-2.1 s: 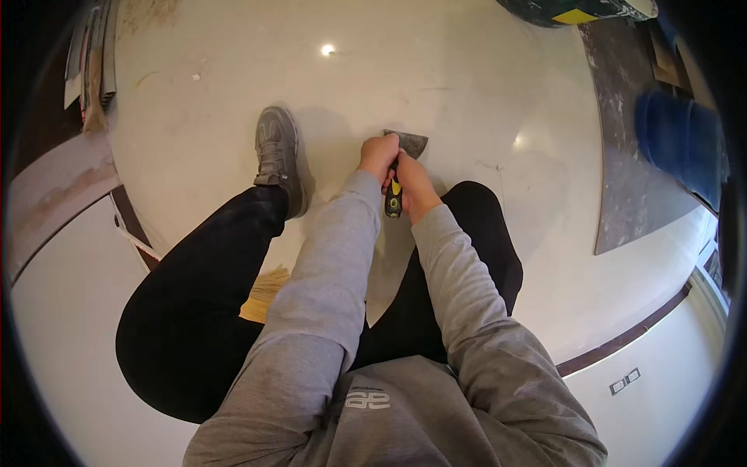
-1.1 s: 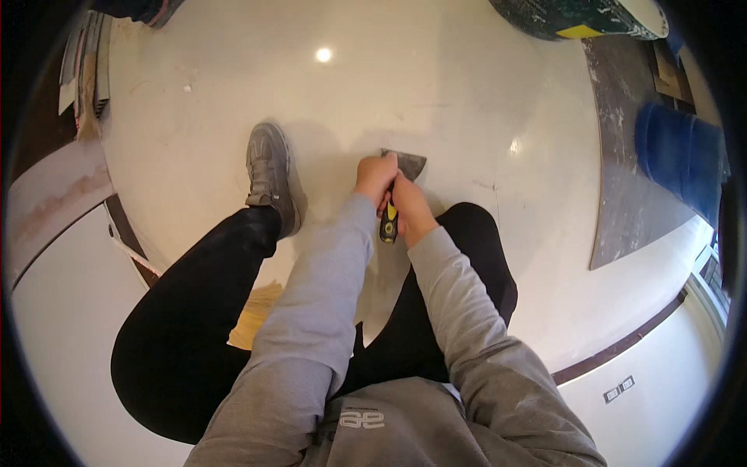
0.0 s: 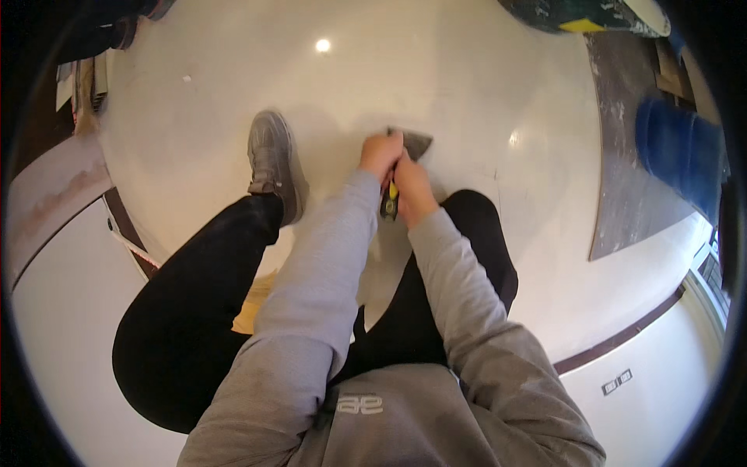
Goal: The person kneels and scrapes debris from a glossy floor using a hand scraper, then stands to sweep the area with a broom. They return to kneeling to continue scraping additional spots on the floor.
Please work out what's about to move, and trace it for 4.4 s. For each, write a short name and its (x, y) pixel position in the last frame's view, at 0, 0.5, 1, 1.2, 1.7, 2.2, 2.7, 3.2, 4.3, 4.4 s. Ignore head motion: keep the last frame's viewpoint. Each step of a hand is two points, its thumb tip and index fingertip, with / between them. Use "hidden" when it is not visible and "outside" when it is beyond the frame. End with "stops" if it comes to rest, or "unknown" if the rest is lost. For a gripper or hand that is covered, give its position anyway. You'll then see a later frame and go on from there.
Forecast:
left hand: (399, 134)/(404, 156) (397, 131)/(402, 155) (402, 146)/(402, 166) (396, 130)/(403, 153) (402, 138)/(400, 155) (404, 145)/(410, 167) (394, 138)/(396, 151) (378, 123)/(376, 134) (388, 129)/(387, 150) (391, 130)/(387, 150)
right hand: (401, 145)/(385, 160) (402, 145)/(388, 163) (400, 158)/(385, 175) (402, 146)/(387, 162) (402, 152)/(388, 166) (404, 154)/(389, 167) (399, 139)/(378, 153) (387, 131)/(370, 142) (396, 143)/(380, 160) (396, 144)/(381, 162)

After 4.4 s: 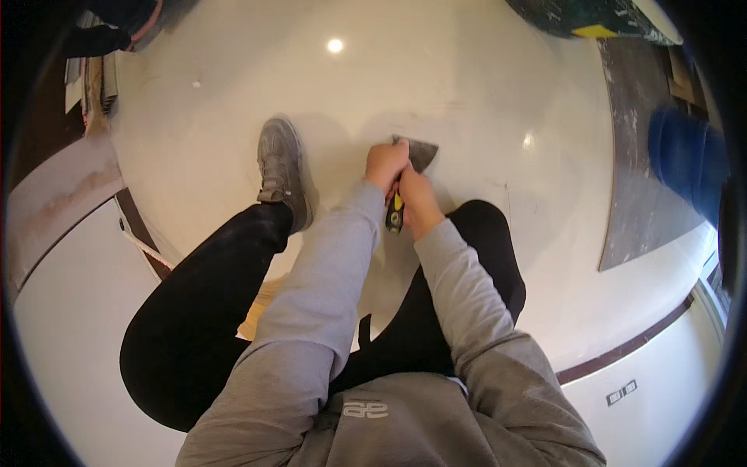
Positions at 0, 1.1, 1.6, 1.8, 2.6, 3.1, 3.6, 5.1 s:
metal scraper with black and yellow handle: (409, 168) (397, 174) (399, 179) (405, 166) (403, 162) (384, 173) (373, 175) (377, 170)
left hand: (407, 139)/(403, 158) (387, 161)/(392, 177) (393, 163)/(396, 178) (396, 152)/(398, 168) (401, 145)/(401, 165) (379, 165)/(383, 175) (373, 168)/(373, 178) (369, 156)/(371, 168)
right hand: (412, 153)/(397, 170) (396, 167)/(381, 179) (399, 171)/(383, 182) (400, 160)/(389, 171) (399, 159)/(390, 169) (387, 172)/(380, 180) (397, 178)/(394, 184) (381, 164)/(375, 170)

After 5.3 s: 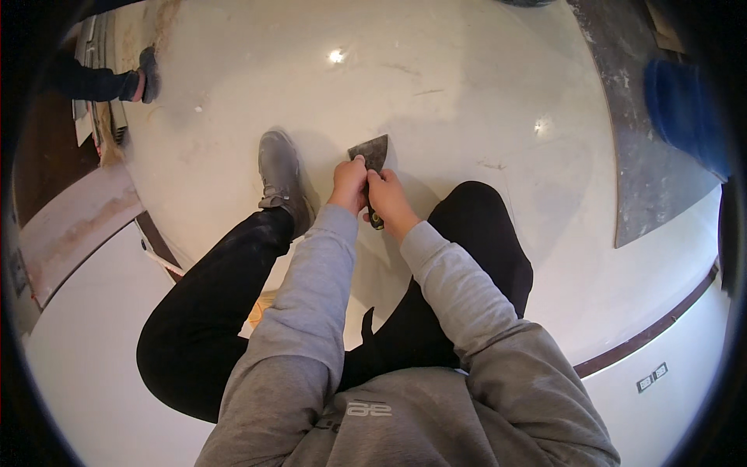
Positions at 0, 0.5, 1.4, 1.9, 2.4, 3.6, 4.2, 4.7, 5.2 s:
left hand: (360, 153)/(368, 162) (377, 144)/(377, 155) (367, 147)/(364, 156) (370, 142)/(367, 150) (373, 140)/(372, 149) (367, 145)/(363, 153) (363, 142)/(362, 151) (358, 139)/(356, 150) (380, 148)/(374, 157)

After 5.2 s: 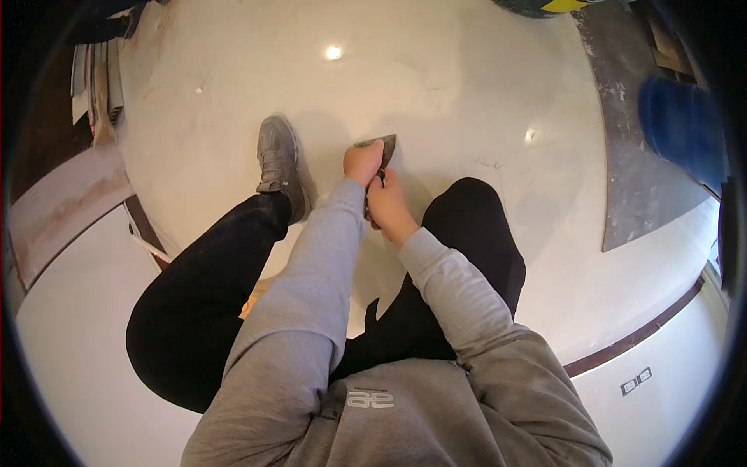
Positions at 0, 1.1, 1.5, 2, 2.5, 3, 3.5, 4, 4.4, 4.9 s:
metal scraper with black and yellow handle: (381, 162) (382, 143) (474, 138) (453, 150) (454, 147) (455, 145) (458, 136) (453, 109) (421, 61) (531, 222)
left hand: (381, 141)/(373, 150) (383, 122)/(375, 138) (355, 99)/(365, 126) (391, 116)/(381, 120) (390, 110)/(374, 115) (401, 126)/(380, 115) (386, 151)/(390, 163) (274, 37)/(261, 54) (151, 219)/(149, 165) (179, 352)/(165, 308)
right hand: (375, 175)/(376, 170) (380, 156)/(382, 152) (473, 157)/(470, 149) (452, 170)/(453, 159) (450, 168)/(453, 156) (449, 168)/(453, 155) (465, 155)/(472, 142) (454, 117)/(462, 110) (444, 86)/(452, 70) (535, 233)/(541, 225)

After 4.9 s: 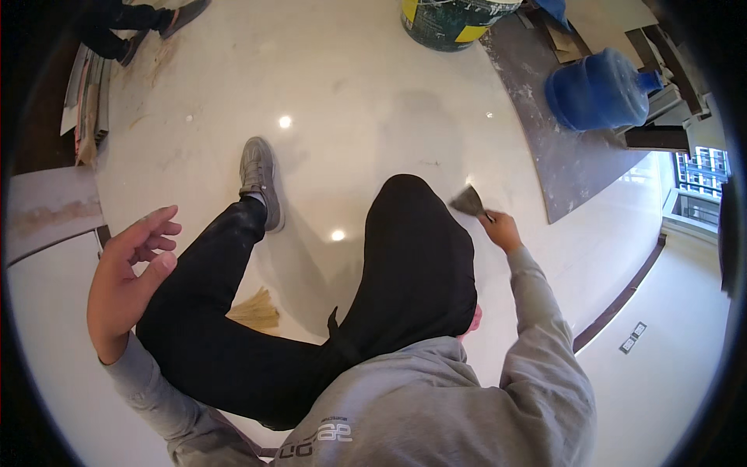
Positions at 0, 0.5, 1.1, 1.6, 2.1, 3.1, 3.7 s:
metal scraper with black and yellow handle: (474, 207) (377, 86) (529, 181) (496, 269) (523, 434) outside outside
straw broom with white handle: (247, 311) (247, 311) (207, 319) (156, 331) (72, 363) (567, 269) (535, 249)
left hand: (167, 254)/(168, 208) (138, 330)/(132, 324) (185, 306)/(178, 318) (124, 312)/(128, 315) (51, 356)/(63, 356) (563, 363)/(558, 327) (503, 326)/(503, 298)
right hand: (479, 213)/(483, 209) (392, 99)/(398, 86) (534, 196)/(537, 191) (507, 286)/(514, 272) (532, 445)/(538, 429) outside outside

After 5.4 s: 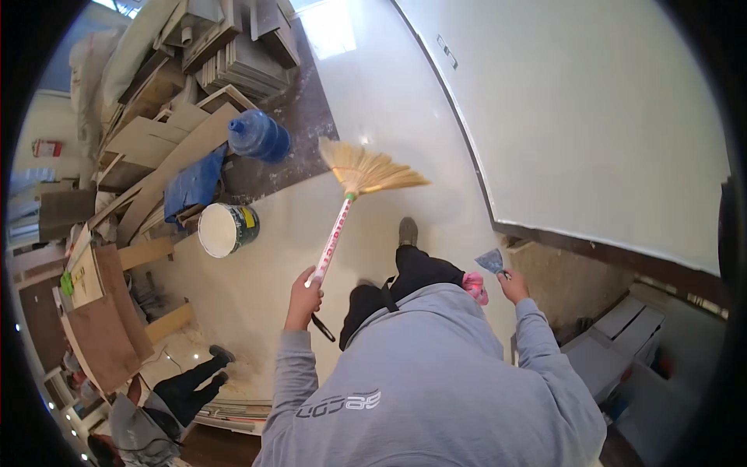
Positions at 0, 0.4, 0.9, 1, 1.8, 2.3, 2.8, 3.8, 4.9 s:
metal scraper with black and yellow handle: (495, 265) (516, 219) (488, 182) (491, 179) (439, 40) outside outside outside outside
straw broom with white handle: (351, 195) (349, 149) (309, 122) (312, 106) outside outside outside (337, 27) outside
left hand: (317, 286)/(314, 276) (321, 250)/(324, 246) (294, 169)/(297, 173) (293, 131)/(297, 135) (328, 3)/(330, 6) outside outside (352, 24)/(352, 33) outside/(360, 5)
right hand: (497, 278)/(501, 274) (515, 226)/(519, 226) (490, 188)/(491, 195) (493, 186)/(494, 194) (463, 58)/(473, 63) outside outside outside outside

